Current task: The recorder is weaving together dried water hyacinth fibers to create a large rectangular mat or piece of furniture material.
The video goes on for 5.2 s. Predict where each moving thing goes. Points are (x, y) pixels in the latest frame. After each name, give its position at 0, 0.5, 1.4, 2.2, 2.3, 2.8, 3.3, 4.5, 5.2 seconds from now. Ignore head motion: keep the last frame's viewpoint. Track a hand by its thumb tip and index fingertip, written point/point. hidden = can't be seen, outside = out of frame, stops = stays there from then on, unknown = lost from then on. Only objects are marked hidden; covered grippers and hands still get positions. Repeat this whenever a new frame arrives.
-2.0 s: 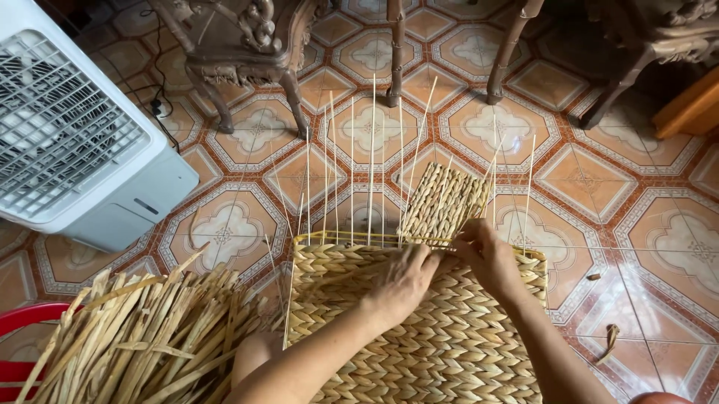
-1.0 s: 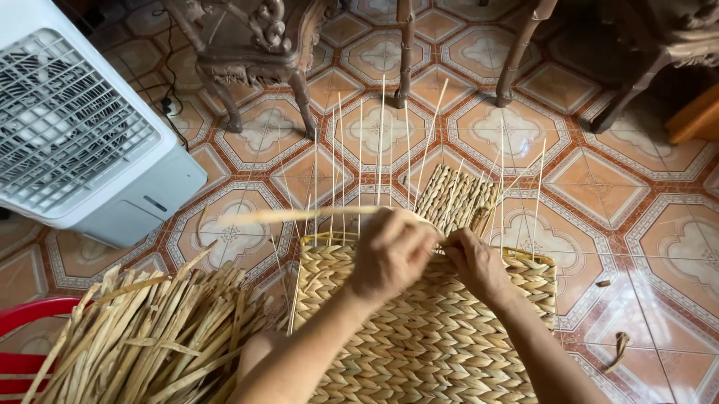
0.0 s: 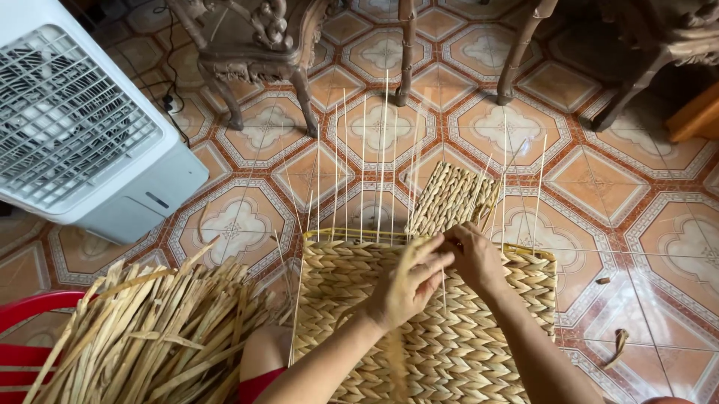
long dried hyacinth strand: (395, 325) (331, 286) (411, 331) (410, 325) stops
short dried hyacinth strand: hidden hidden (389, 218) (435, 263) (433, 262) (438, 254) (426, 250) stops
left hand: (445, 271)/(448, 258) (400, 263)/(398, 249) (431, 283)/(426, 285) (440, 252)/(435, 257) (434, 250)/(435, 255) (440, 257)/(435, 249) (412, 256)/(415, 253) (422, 251)/(419, 248) (420, 251)/(416, 249)
right hand: (446, 242)/(446, 238) (444, 239)/(444, 233) (437, 252)/(436, 246) (439, 240)/(436, 245) (443, 247)/(439, 250) (456, 250)/(450, 253) (447, 245)/(441, 251) (440, 249)/(436, 255) (435, 251)/(425, 244)

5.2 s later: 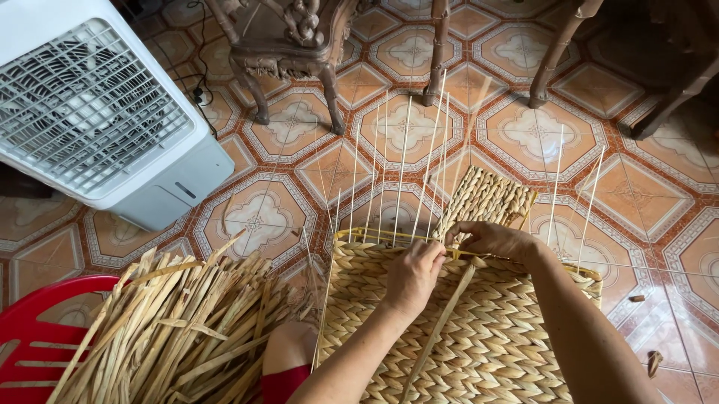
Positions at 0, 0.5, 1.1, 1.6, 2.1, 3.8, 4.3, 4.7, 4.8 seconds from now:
short dried hyacinth strand: (449, 250) (450, 250) (431, 241) (398, 258) (410, 258) (412, 243) stops
left hand: (442, 254)/(439, 252) (445, 254)/(440, 254) (419, 239)/(420, 246) (353, 243)/(356, 244) (393, 289)/(385, 284) unknown
right hand: (458, 254)/(447, 247) (455, 254)/(441, 248) (471, 236)/(466, 217) (477, 245)/(477, 230) (470, 232)/(467, 228) (460, 283)/(476, 258) stops

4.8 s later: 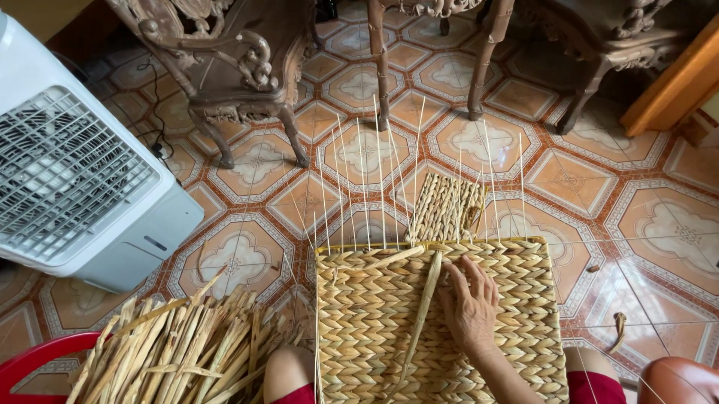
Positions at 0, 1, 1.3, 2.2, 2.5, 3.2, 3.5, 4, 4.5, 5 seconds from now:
long dried hyacinth strand: (422, 315) (303, 198) (422, 207) (302, 270) (307, 230) (383, 278) (369, 264) (344, 240) (317, 214) (408, 253)
short dried hyacinth strand: (391, 260) hidden hidden hidden (391, 225) (386, 254) hidden hidden hidden hidden
right hand: (441, 291)/(449, 263) (416, 252)/(419, 248) (430, 250)/(431, 251) (421, 235)/(422, 234) (409, 246)/(411, 244) (402, 253)/(406, 249) (405, 246)/(409, 243) (393, 253)/(392, 249) (398, 246)/(399, 246) (404, 245)/(401, 242)

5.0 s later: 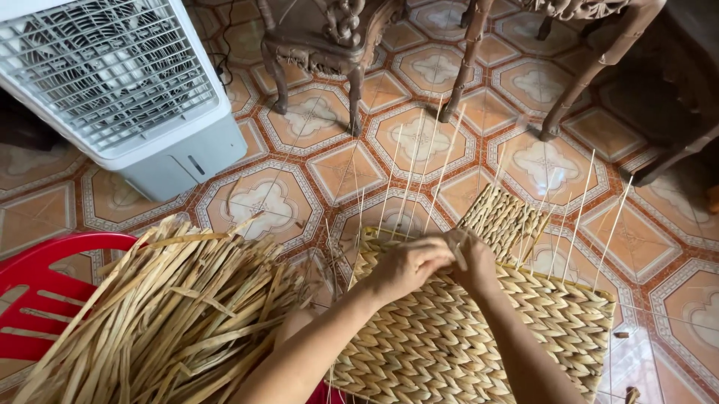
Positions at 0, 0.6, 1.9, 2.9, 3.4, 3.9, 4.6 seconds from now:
woven water hyacinth mat: (475, 333) (473, 334) (474, 335) (477, 334) (483, 339) (487, 322) (480, 318)
long dried hyacinth strand: (455, 254) (343, 239) hidden (382, 298) stops
left hand: (447, 257)/(450, 253) (410, 257)/(402, 248) (406, 243)/(410, 238) (367, 240)/(366, 237) (350, 288)/(361, 299) (322, 285)/(315, 274) (220, 244)/(211, 238)
right hand: (451, 244)/(449, 240) (443, 242)/(448, 240) (430, 249)/(433, 243) (507, 270)/(503, 260) (603, 369)/(607, 372) (597, 330)/(596, 326) (596, 346)/(597, 344)

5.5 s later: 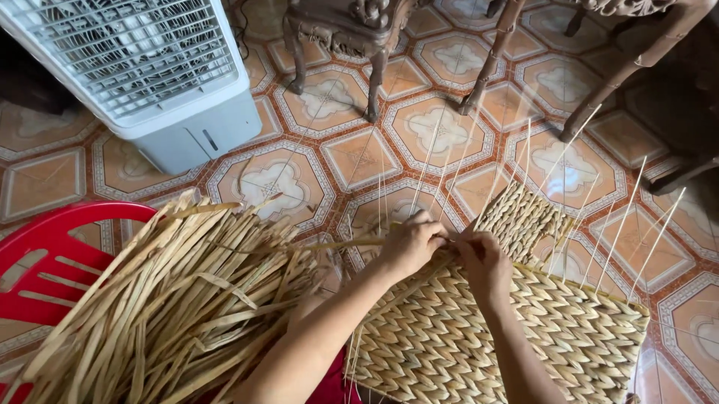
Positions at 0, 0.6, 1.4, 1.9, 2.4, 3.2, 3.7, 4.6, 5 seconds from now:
long dried hyacinth strand: (404, 294) (404, 294) (409, 185) hidden hidden hidden hidden hidden hidden
thin dried hyacinth strand: (354, 242) (352, 250) (339, 255) (344, 249) (350, 242) (356, 173) (364, 217) (354, 166) (354, 200)
left hand: (444, 241)/(441, 238) (439, 246)/(438, 245) (441, 240)/(425, 235) (444, 258)/(450, 254) (427, 266)/(421, 238) (416, 227)/(424, 223) (409, 239)/(410, 224) (416, 223)/(399, 221) (414, 225)/(412, 226)
right hand: (461, 242)/(464, 240) (457, 235)/(458, 239) (445, 235)/(449, 232) (448, 238)/(445, 237) (440, 237)/(444, 234) (430, 232)/(431, 231) (425, 236)/(427, 237) (417, 227)/(421, 225) (424, 227)/(426, 227)

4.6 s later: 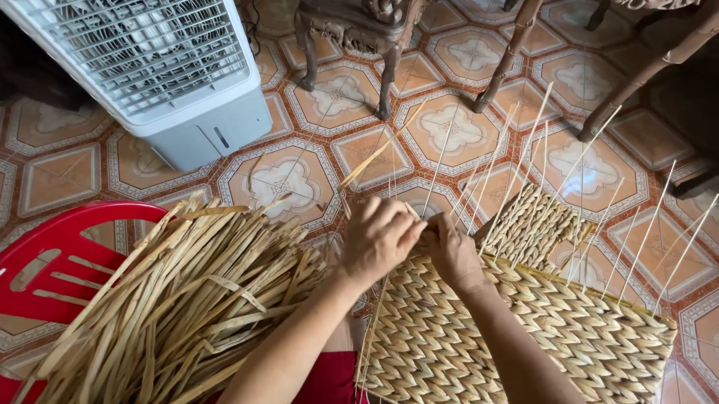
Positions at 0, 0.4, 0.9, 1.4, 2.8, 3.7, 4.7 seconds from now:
thin dried hyacinth strand: (365, 165) (364, 199) (391, 260) (313, 305) (359, 218) (377, 241) (387, 258)
left hand: (427, 224)/(410, 221) (425, 225)/(422, 227) (389, 238)/(384, 236) (392, 229)/(390, 231) (393, 235)/(394, 236) (400, 231)/(412, 234) (407, 246)/(414, 247)
right hand: (428, 227)/(432, 225) (435, 227)/(437, 227) (421, 229)/(424, 227) (405, 239)/(406, 231) (415, 230)/(421, 224) (427, 253)/(419, 239) (410, 232)/(414, 225)

